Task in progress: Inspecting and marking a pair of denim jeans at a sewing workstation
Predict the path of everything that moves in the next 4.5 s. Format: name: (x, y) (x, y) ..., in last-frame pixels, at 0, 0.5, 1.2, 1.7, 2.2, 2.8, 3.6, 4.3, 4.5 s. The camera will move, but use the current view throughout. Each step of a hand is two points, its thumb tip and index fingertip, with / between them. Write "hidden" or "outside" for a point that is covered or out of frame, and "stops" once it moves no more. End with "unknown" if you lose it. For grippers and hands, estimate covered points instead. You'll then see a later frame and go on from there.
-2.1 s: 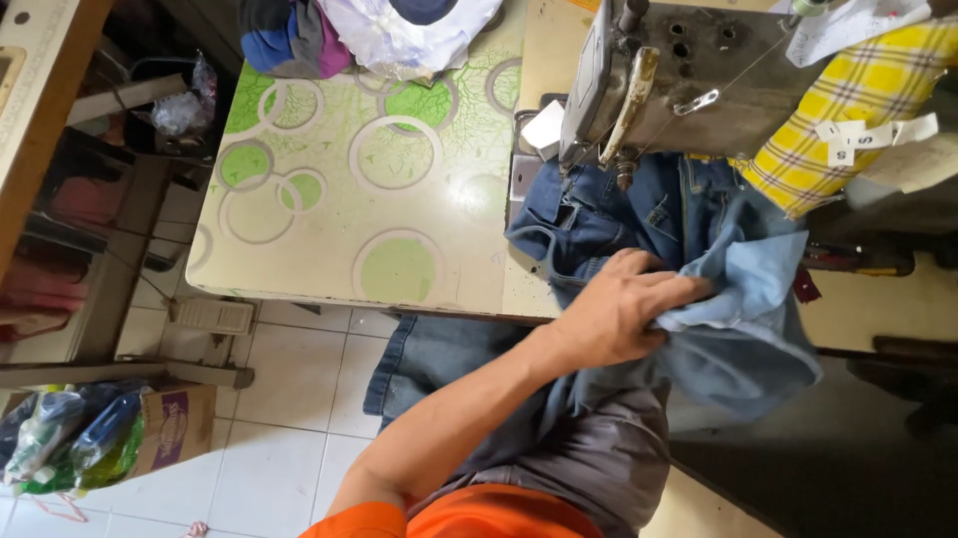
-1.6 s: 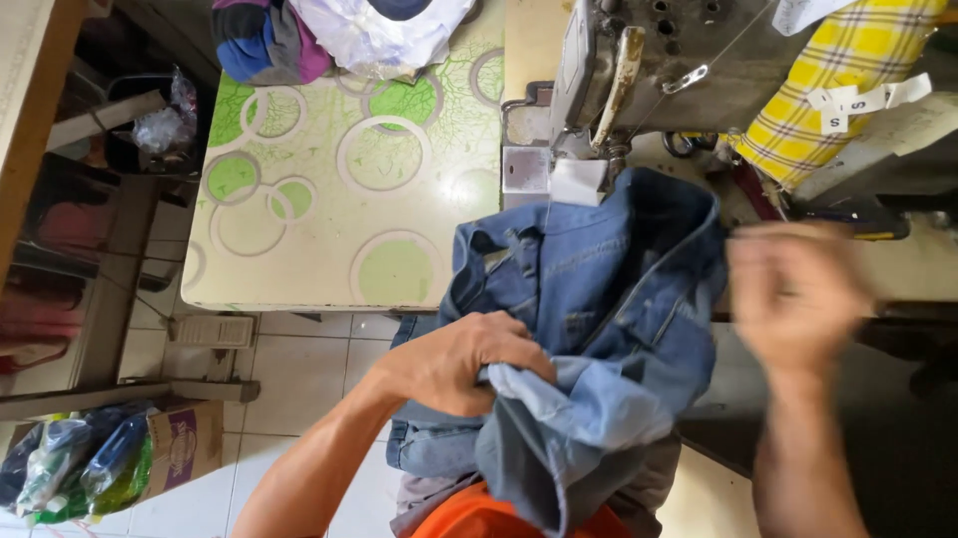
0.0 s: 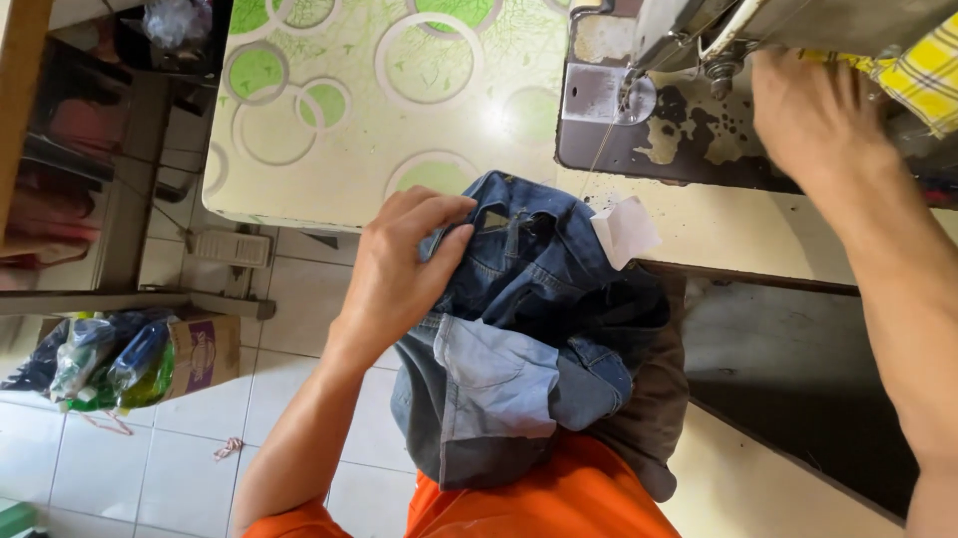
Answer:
blue denim jeans: (524, 329) (515, 338) (515, 339) (511, 342) (523, 349) (509, 345) (525, 347) (572, 314) (565, 320)
large yellow-handled scissors: hidden (712, 298) (683, 261) (685, 246) (753, 213) (677, 281) (753, 173) stops
left hand: (468, 229)/(477, 208) (545, 212)/(534, 182) (541, 215)/(535, 189) (539, 213)/(534, 188) (519, 251)/(541, 268) (515, 307)/(524, 309) (499, 324)/(507, 303) (560, 175)/(529, 202) (554, 174)/(537, 198)
right hand: (801, 114)/(785, 110) (624, 262)/(646, 262) (620, 243)/(622, 240) (607, 238)/(615, 236) (643, 206)/(689, 219) (578, 254)/(614, 270) (551, 346)/(556, 307) (697, 214)/(677, 193) (679, 214)/(666, 187)

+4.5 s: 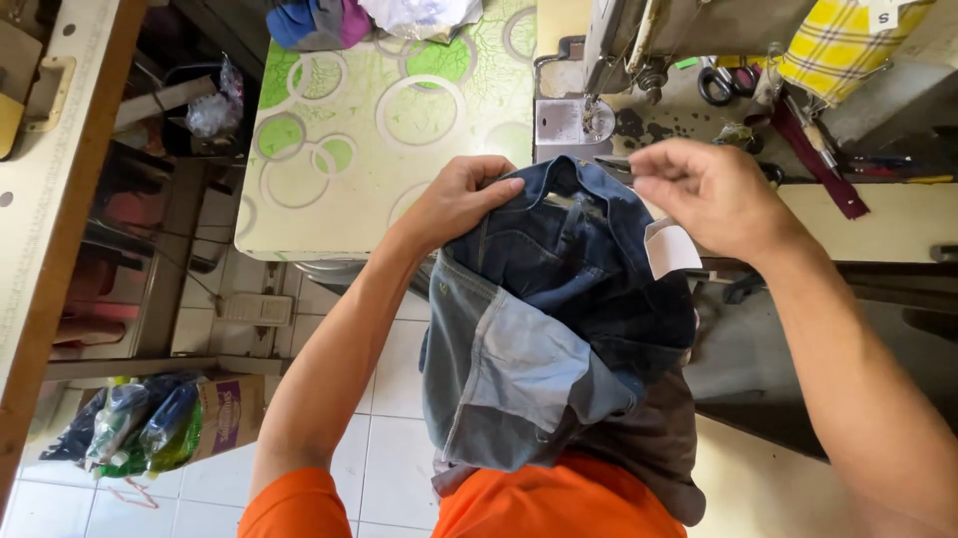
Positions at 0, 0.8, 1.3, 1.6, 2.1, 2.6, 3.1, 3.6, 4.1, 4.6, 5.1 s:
blue denim jeans: (551, 306) (551, 321) (546, 323) (545, 324) (542, 326) (539, 322) (537, 318) (536, 318) (541, 312) (519, 320) (515, 325)
large yellow-handled scissors: (718, 167) (718, 167) (718, 167) (718, 167) (718, 167) (693, 178) (647, 254) (665, 241) (676, 269) (650, 289) (632, 279)
left hand: (524, 180)/(514, 202) (520, 191)/(534, 187) (577, 209)/(585, 201) (580, 201)/(587, 191) (573, 213)/(584, 204) (561, 202)/(569, 199) (556, 198)/(564, 205) (553, 201)/(562, 195) (534, 175)/(543, 159) (487, 193)/(488, 192) (572, 287)/(575, 269)
right hand: (638, 204)/(624, 184) (587, 230)/(586, 204) (608, 162)/(603, 171) (596, 189)/(599, 196) (653, 194)/(652, 187) (643, 181)/(652, 155) (616, 235)/(620, 231) (626, 207)/(614, 221) (614, 256)/(615, 242) (598, 261)/(603, 264) (589, 246)/(604, 252)

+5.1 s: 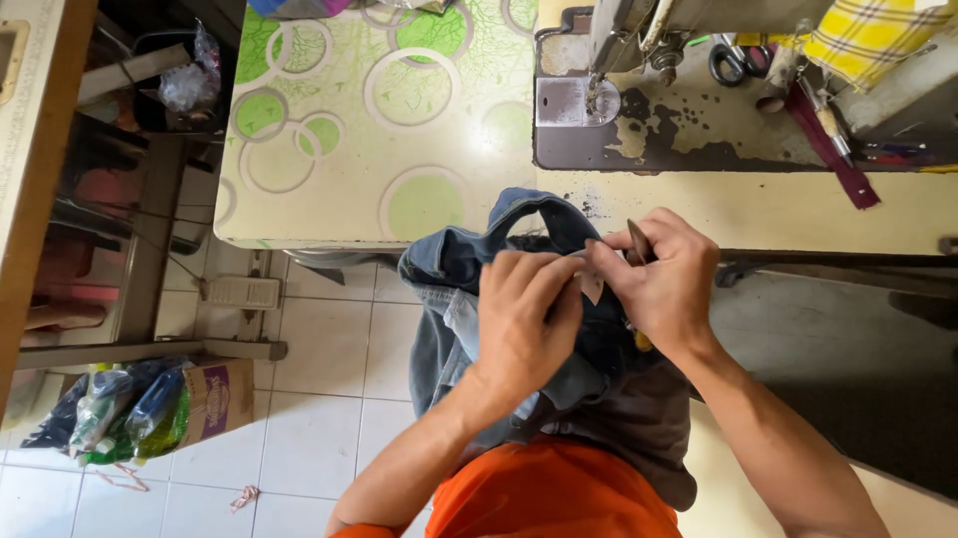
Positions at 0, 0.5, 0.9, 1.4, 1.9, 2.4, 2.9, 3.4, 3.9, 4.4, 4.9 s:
blue denim jeans: (516, 321) (538, 323) (531, 321) (532, 303) (520, 289) stops
large yellow-handled scissors: (644, 276) (688, 289) (754, 161) (741, 135) stops
small black-handled scissors: (733, 60) (733, 60) (733, 60) (691, 96) (645, 135) (596, 177) (585, 191) (628, 161) (596, 184) stops
left hand: (579, 283)/(583, 264) (604, 269)/(591, 245) (642, 264)/(586, 231) (556, 233)/(562, 197) (554, 178)/(558, 184) (559, 186)/(561, 186) (562, 191)/(567, 186) (551, 189)/(559, 179) (561, 193)/(564, 174) stops
right hand: (596, 238)/(611, 243) (604, 244)/(613, 237) (660, 148)/(692, 135) (719, 27)/(746, 36) (644, 153)/(647, 154) (597, 176)/(604, 179) (576, 180)/(576, 200) (615, 137)/(608, 142) (596, 181)/(597, 181) (598, 182)/(597, 180) (603, 173)/(603, 180)

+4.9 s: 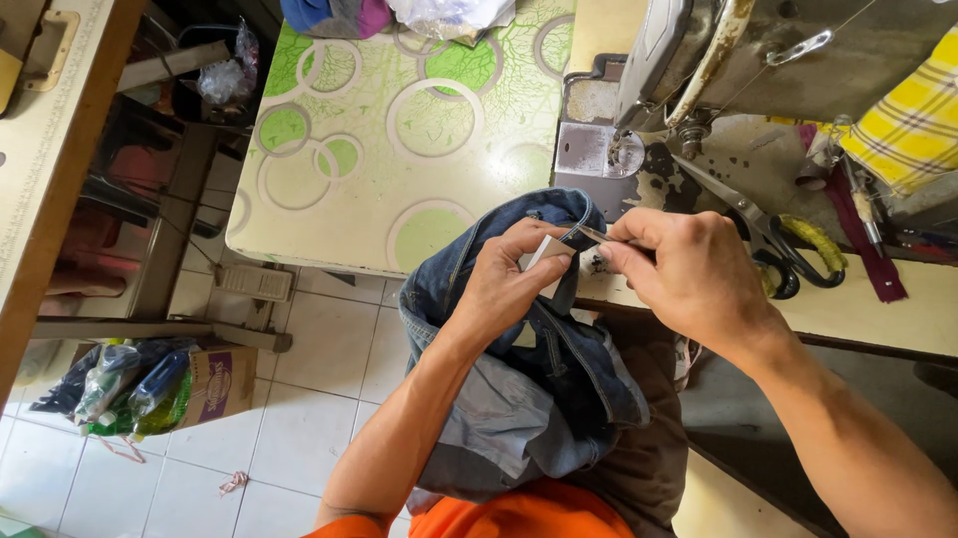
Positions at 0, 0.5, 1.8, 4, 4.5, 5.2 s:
large yellow-handled scissors: (763, 224) (763, 224) (763, 224) (751, 231) (758, 217) (609, 334)
small black-handled scissors: (611, 244) (603, 249) (771, 154) hidden hidden (789, 222)
left hand: (568, 253)/(577, 229) (569, 256)/(579, 232) (643, 371)/(628, 286) unknown
right hand: (613, 243)/(612, 249) (608, 249)/(606, 251) (756, 126)/(762, 141) (680, 233)/(712, 239) (682, 197)/(720, 188) (537, 299)/(551, 290)

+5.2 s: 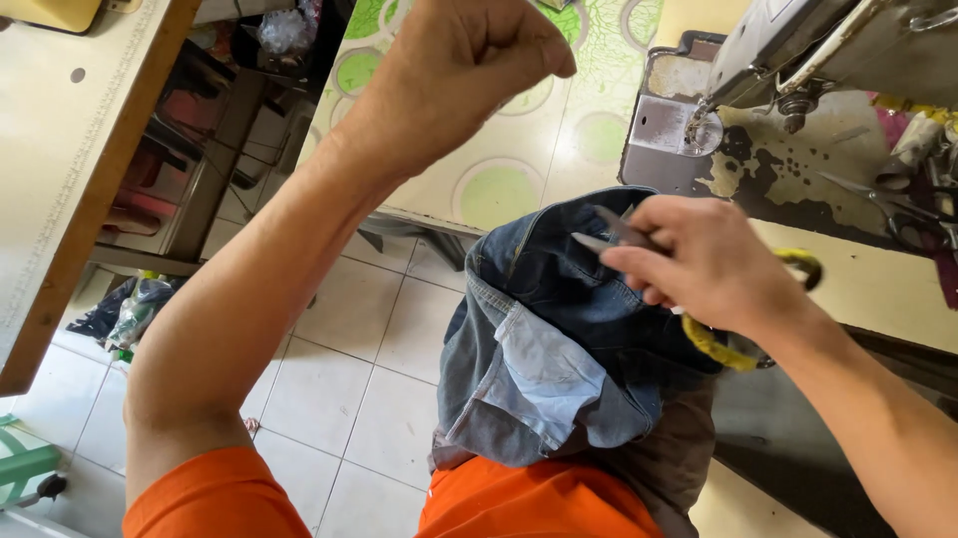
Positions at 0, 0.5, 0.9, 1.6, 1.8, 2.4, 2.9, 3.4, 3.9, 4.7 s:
large yellow-handled scissors: (704, 284) (674, 247) (674, 278) (667, 274) (682, 256) (666, 278) (685, 266) (695, 282) (672, 302) (676, 278)
left hand: (560, 53)/(571, 70) (465, 42)/(472, 22) (550, 246)/(541, 205) (552, 230)/(559, 213) (557, 241)/(563, 224) (558, 227)/(568, 211) (561, 220)/(571, 208) (577, 217)/(586, 212) (590, 220)/(597, 207) (591, 217)/(597, 203)
right hand: (618, 253)/(633, 245) (570, 210)/(595, 234) (596, 238)/(612, 240) (588, 240)/(595, 243) (608, 210)/(615, 224) (587, 243)/(599, 251) (622, 215)/(626, 219) (645, 216)/(650, 240) (615, 227)/(601, 229) (627, 205)/(617, 222)

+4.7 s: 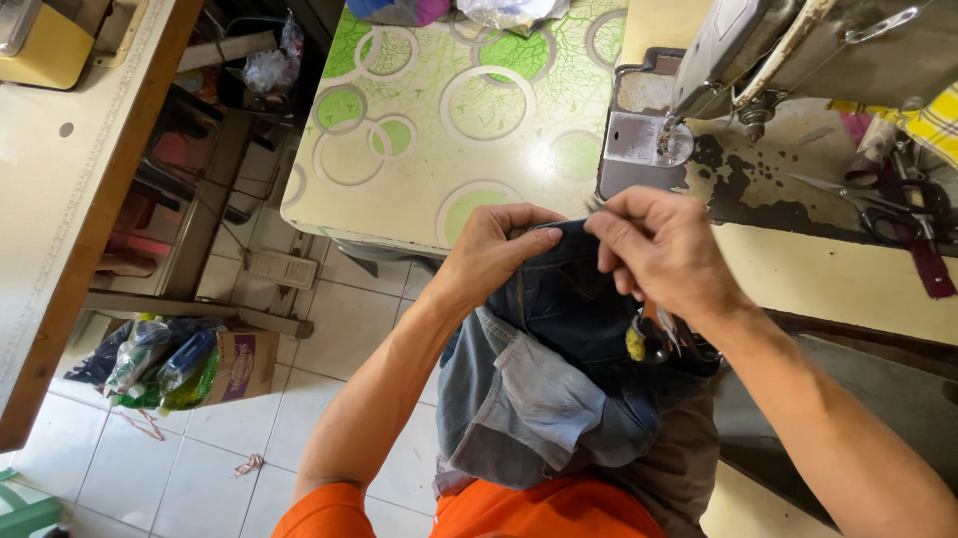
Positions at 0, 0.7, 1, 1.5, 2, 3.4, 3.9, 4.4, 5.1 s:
blue denim jeans: (557, 353) (563, 354) (563, 354) (563, 354) (563, 354) (563, 354) (563, 354) (561, 369) (620, 337)
large yellow-handled scissors: (647, 291) (635, 321) (616, 323) (824, 237) (840, 316) (833, 293) (851, 225) stops
left hand: (564, 236)/(570, 221) (560, 186)/(565, 185) (572, 189)/(576, 187) (635, 66)/(657, 62) (863, 24)/(808, 123) unknown
right hand: (596, 223)/(589, 239) (581, 239)/(582, 255) (568, 238)/(561, 270) (783, 121)/(776, 162) (806, 180)/(814, 116) (765, 258)/(727, 242) (678, 259)/(697, 226) (640, 329)/(638, 310) (745, 250)/(753, 235)

